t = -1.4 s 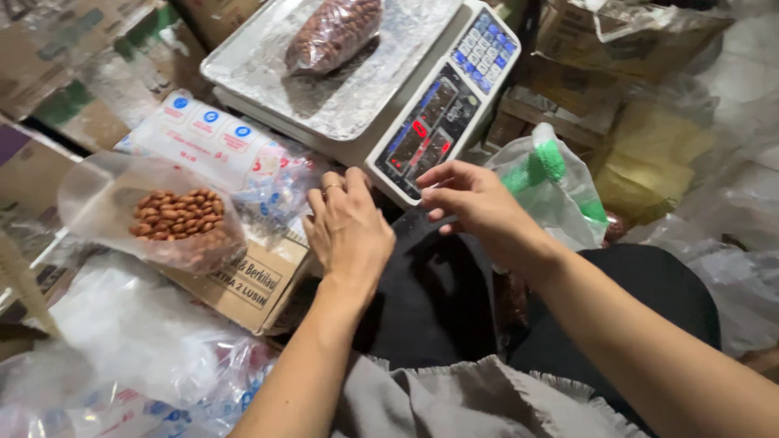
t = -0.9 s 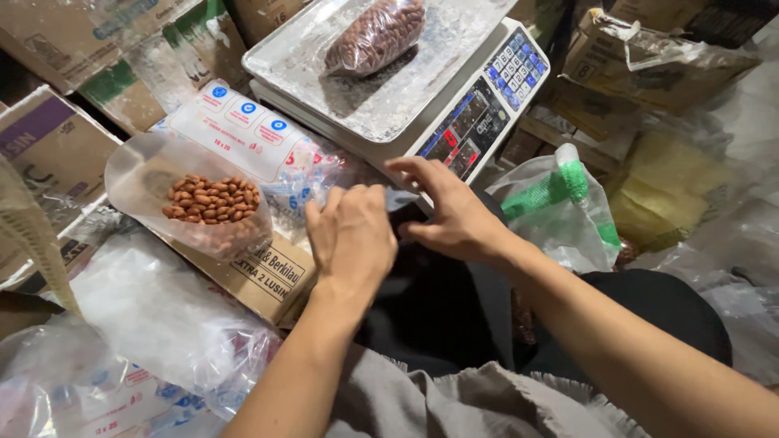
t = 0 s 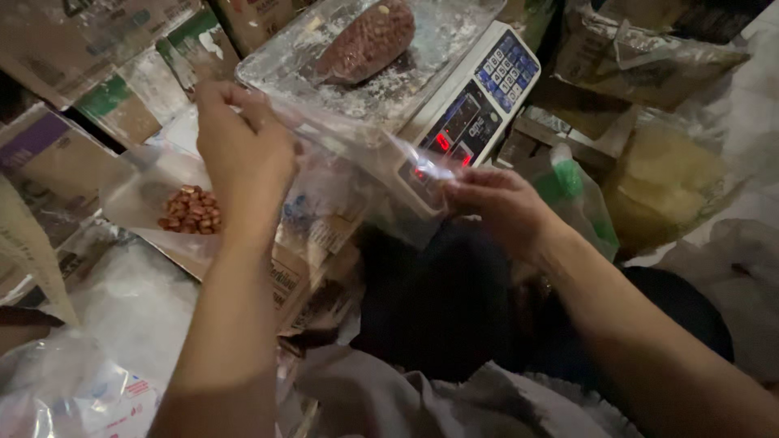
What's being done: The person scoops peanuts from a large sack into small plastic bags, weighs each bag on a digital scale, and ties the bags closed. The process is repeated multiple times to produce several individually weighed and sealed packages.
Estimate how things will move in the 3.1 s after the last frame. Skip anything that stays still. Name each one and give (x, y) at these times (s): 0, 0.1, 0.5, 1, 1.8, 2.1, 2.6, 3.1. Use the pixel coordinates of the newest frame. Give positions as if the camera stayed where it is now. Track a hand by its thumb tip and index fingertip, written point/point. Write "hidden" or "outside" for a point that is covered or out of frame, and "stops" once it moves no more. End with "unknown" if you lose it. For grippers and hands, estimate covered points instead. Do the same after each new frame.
small empty clear plastic bag: (355, 158) (363, 155) (418, 159) (467, 153) (573, 3) outside (572, 0) outside
left hand: (255, 97)/(235, 74) (254, 106)/(241, 101) (426, 100)/(405, 107) (515, 113)/(460, 114) (578, 15)/(571, 20) (583, 1)/(583, 10) outside outside
right hand: (452, 188)/(444, 191) (457, 171)/(447, 175) (460, 145)/(461, 152) (483, 142)/(482, 132) (579, 29)/(582, 33) (593, 20)/(599, 26) outside outside

